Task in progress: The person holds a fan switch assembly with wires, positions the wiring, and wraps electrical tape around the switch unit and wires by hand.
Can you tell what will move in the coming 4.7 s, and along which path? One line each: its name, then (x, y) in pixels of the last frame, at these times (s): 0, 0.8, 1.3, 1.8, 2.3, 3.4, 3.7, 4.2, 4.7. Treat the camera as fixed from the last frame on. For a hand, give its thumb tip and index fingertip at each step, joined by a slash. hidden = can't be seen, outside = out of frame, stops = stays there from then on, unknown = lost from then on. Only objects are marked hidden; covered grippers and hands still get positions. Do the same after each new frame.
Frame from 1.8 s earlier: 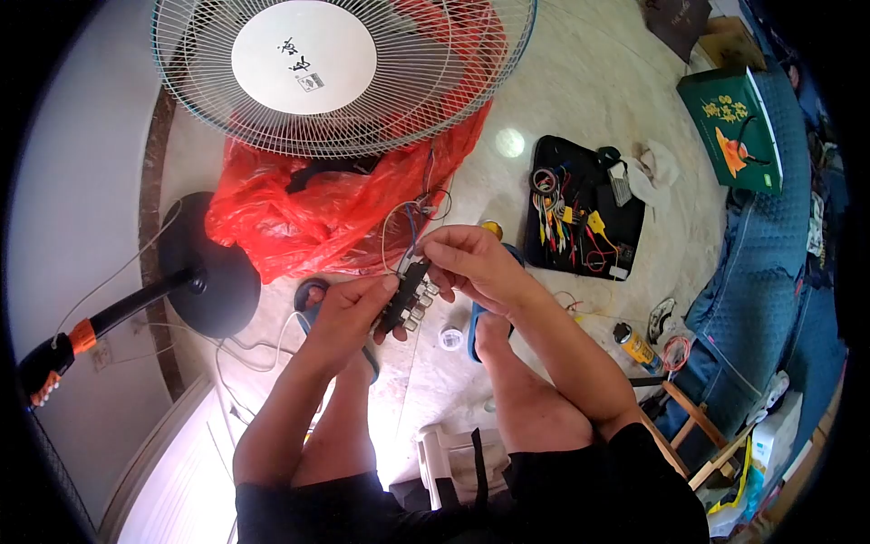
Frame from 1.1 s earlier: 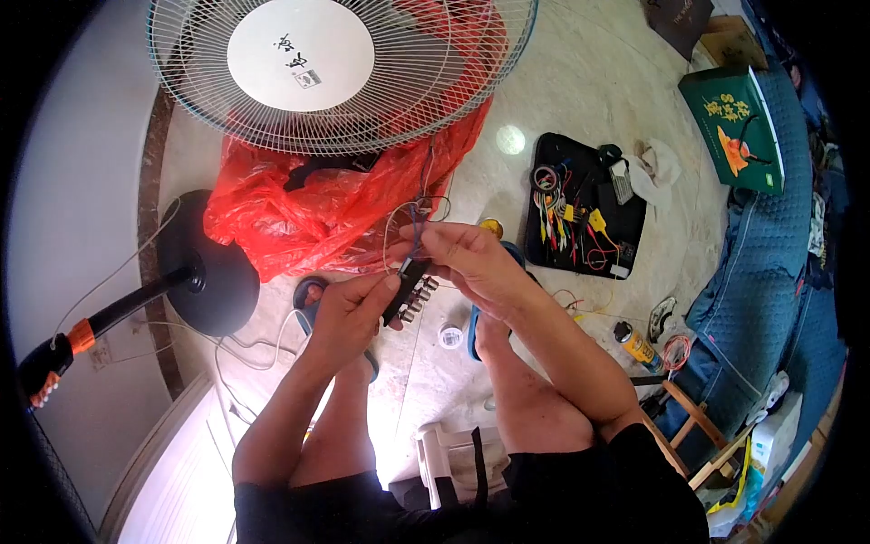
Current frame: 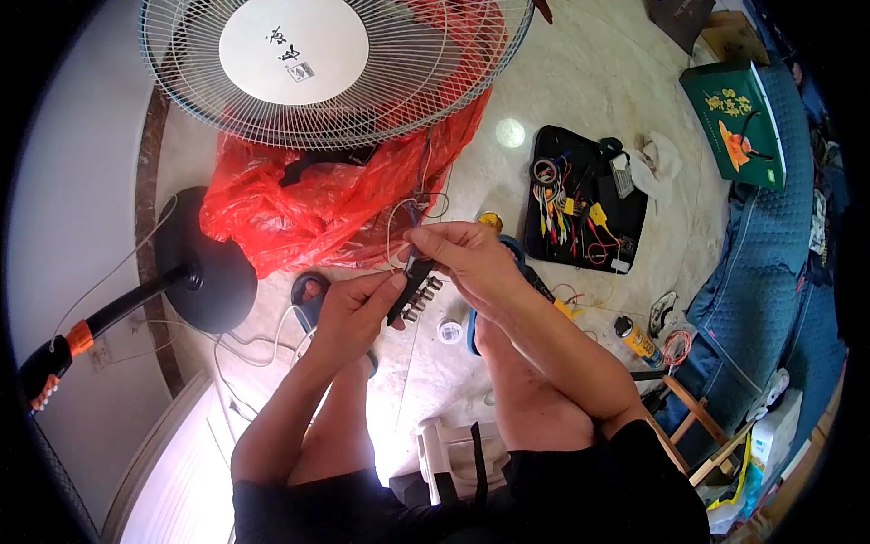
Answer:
black push-button fan switch assembly with wires: (412, 290) (409, 288) (398, 290) (394, 285) (397, 285) (390, 283) stops
left hand: (401, 280)/(413, 292) (391, 273)/(408, 294) (385, 271)/(401, 281) (410, 308)/(400, 251) (413, 319)/(398, 256) (376, 295)/(404, 265) (365, 284)/(409, 267) (358, 272)/(405, 273) (362, 271)/(410, 270)
right hand: (421, 232)/(405, 237) (424, 244)/(408, 228) (423, 262)/(408, 235) (424, 257)/(412, 230) (426, 258)/(413, 232) (434, 225)/(407, 229) (423, 235)/(406, 236) (417, 242)/(399, 233) (411, 252)/(399, 239)

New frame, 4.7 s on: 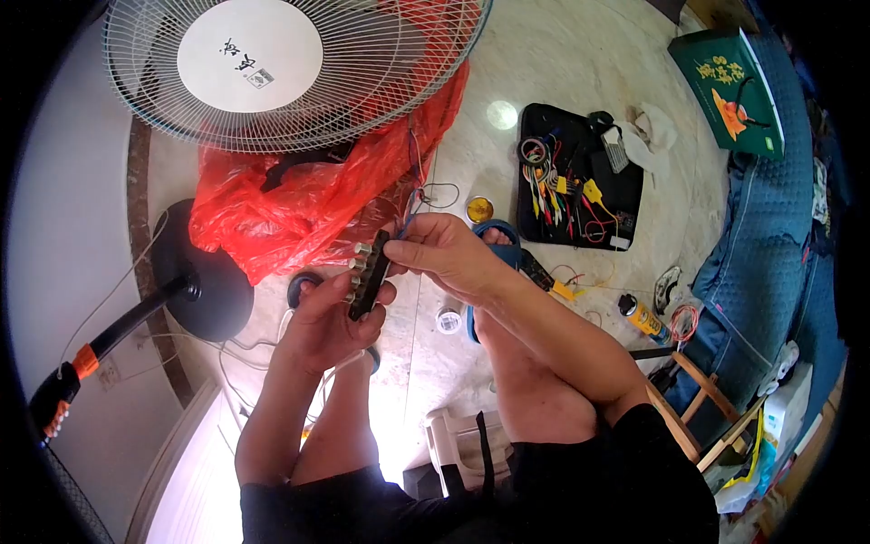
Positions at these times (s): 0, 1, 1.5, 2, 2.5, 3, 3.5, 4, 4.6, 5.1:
black push-button fan switch assembly with wires: (368, 275) (344, 258) (370, 265) (380, 281) (375, 281) (366, 276) (360, 272) (358, 269) (348, 254) (352, 254)
roll of black electrical tape: (533, 151) (533, 151) (533, 151) (532, 151) (495, 196) (426, 253) (419, 252) (416, 251) (397, 266) (397, 281)
left hand: (339, 272)/(391, 266) (308, 260)/(357, 249) (357, 280)/(379, 260) (391, 311)/(372, 252) (381, 306)/(360, 254) (381, 300)/(358, 248) (375, 297)/(356, 247) (375, 295)/(349, 246) (353, 277)/(346, 237) (354, 279)/(357, 240)
right hand: (390, 248)/(378, 235) (393, 235)/(371, 245) (429, 221)/(417, 225) (525, 167)/(533, 152) (488, 206)/(492, 209) (436, 258)/(433, 244) (430, 257)/(427, 237) (430, 255)/(424, 237) (419, 251)/(398, 253) (416, 257)/(402, 280)

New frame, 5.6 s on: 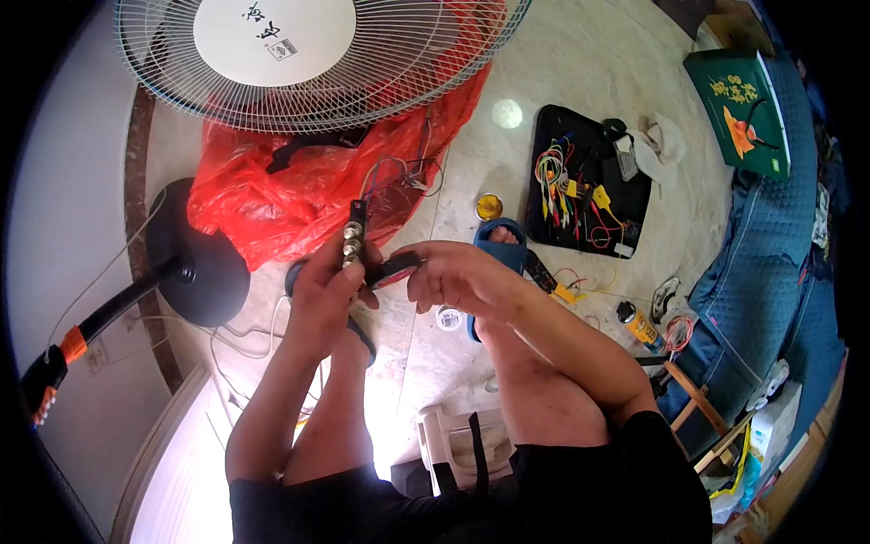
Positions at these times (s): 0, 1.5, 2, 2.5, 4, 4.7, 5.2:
black push-button fan switch assembly with wires: (353, 239) (369, 260) (372, 264) (369, 260) (373, 255) (393, 268) (399, 270)
roll of black electrical tape: (396, 269) (402, 279) (403, 290) (397, 296) (402, 300) hidden hidden
left hand: (357, 265)/(368, 237) (373, 297)/(369, 232) (376, 303)/(377, 235) (370, 299)/(373, 233) (366, 286)/(386, 238) (402, 297)/(382, 234) (406, 300)/(385, 237)
right hand: (423, 256)/(396, 265) (416, 297)/(409, 257) (425, 299)/(416, 278) (425, 304)/(416, 291) (427, 298)/(412, 284) (436, 261)/(435, 249) (426, 256)/(425, 244)

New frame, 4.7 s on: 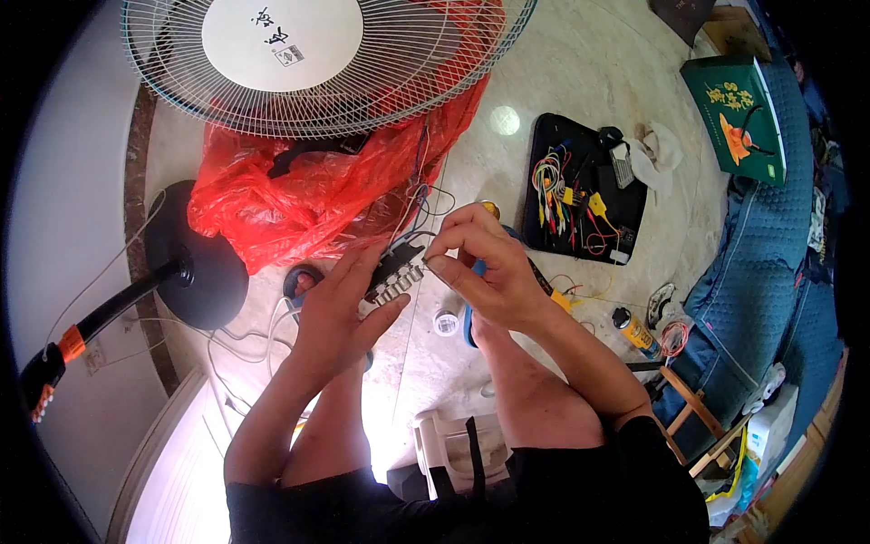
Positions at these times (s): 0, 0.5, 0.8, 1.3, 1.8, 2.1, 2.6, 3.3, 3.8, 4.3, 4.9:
black push-button fan switch assembly with wires: (393, 273) (399, 275) (397, 274) (399, 275) (383, 269) (380, 269) (384, 285) (390, 290) (384, 282) (373, 287) (374, 288)
left hand: (401, 302)/(383, 240) (405, 305)/(385, 243) (402, 300)/(383, 241) (393, 295)/(383, 245) (392, 300)/(372, 242) (388, 297)/(381, 248) (369, 300)/(388, 283) (385, 314)/(401, 288) (376, 297)/(390, 284) (353, 276)/(391, 286) (347, 272)/(397, 291)
right hand: (435, 266)/(434, 255) (426, 262)/(425, 250) (423, 262)/(425, 237) (417, 260)/(427, 214) (423, 269)/(427, 221) (425, 269)/(429, 233) (423, 286)/(434, 271) (422, 284)/(436, 274) (412, 284)/(425, 272) (411, 282)/(420, 273) (413, 278)/(416, 272)

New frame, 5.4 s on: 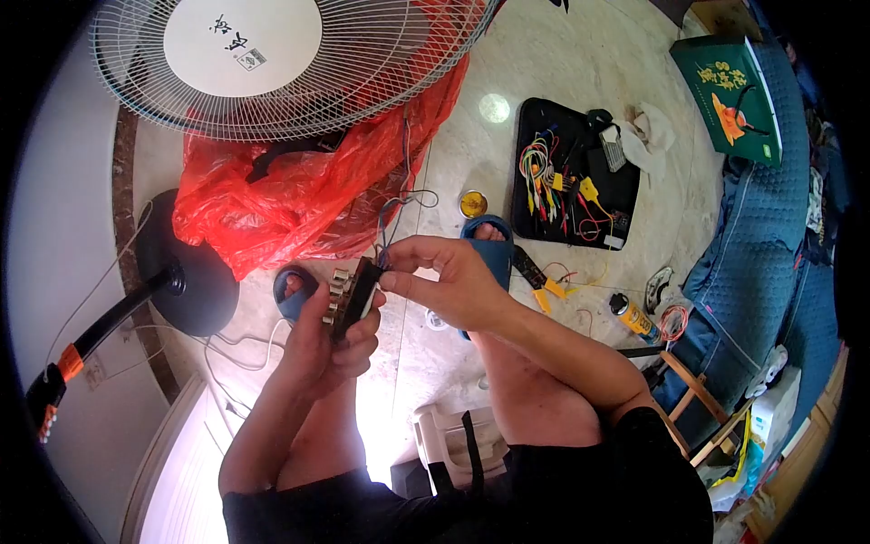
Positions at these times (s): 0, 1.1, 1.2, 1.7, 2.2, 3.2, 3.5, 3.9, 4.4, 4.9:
black push-button fan switch assembly with wires: (353, 295) (390, 297) (396, 300) (402, 314) (390, 315) (356, 289) (349, 286) (326, 292) (331, 287) (323, 302)
roll of black electrical tape: hidden hidden hidden hidden hidden (327, 267) (341, 274) (354, 290) (378, 306) hidden
left hand: (320, 278)/(379, 300) (388, 319)/(394, 292) (397, 321)/(397, 293) (405, 341)/(396, 304) (393, 340)/(380, 305) (346, 304)/(357, 292) (334, 293)/(359, 295) (309, 287)/(346, 295) (316, 293)/(343, 291) (300, 290)/(328, 329)
right hand: (387, 285)/(379, 266) (396, 257)/(388, 219) (374, 256)/(374, 218) (398, 278)/(402, 258) (377, 279)/(374, 261) (327, 276)/(312, 230) (349, 292)/(326, 232) (355, 312)/(341, 258) (350, 278)/(352, 278) (347, 285)/(344, 283)

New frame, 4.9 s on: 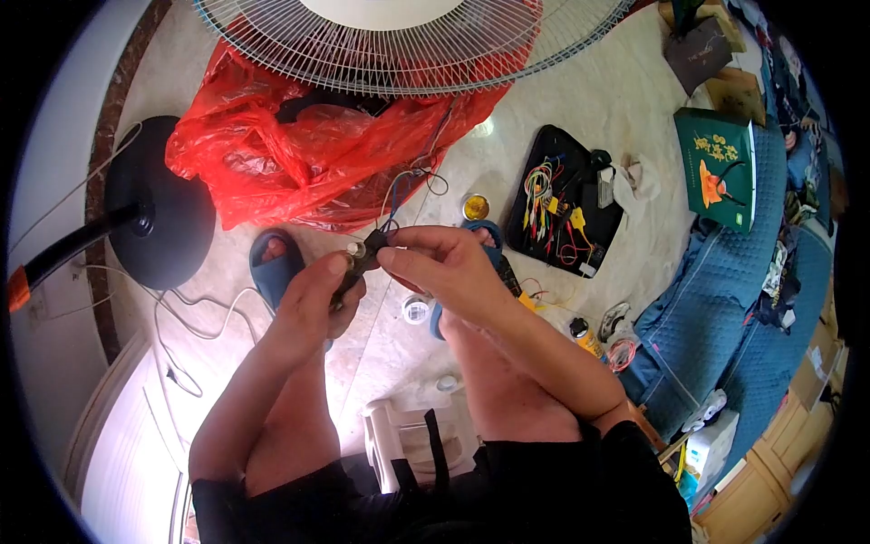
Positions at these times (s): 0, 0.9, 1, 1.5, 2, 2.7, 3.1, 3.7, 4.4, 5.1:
left hand: (338, 247)/(353, 298) (362, 263)/(362, 258) (363, 264)/(363, 256) (368, 251)/(366, 245) (361, 240)/(363, 246) (347, 235)/(359, 260) (351, 238)/(365, 268) (332, 228)/(354, 253) (337, 231)/(358, 253) (379, 290)/(365, 257)
right hand: (386, 253)/(377, 252) (382, 263)/(373, 247) (383, 263)/(373, 249) (383, 263)/(373, 248) (386, 257)/(380, 249) (384, 262)/(381, 261) (384, 264)/(383, 259) (387, 267)/(384, 246) (386, 267)/(381, 248) (390, 274)/(382, 250)

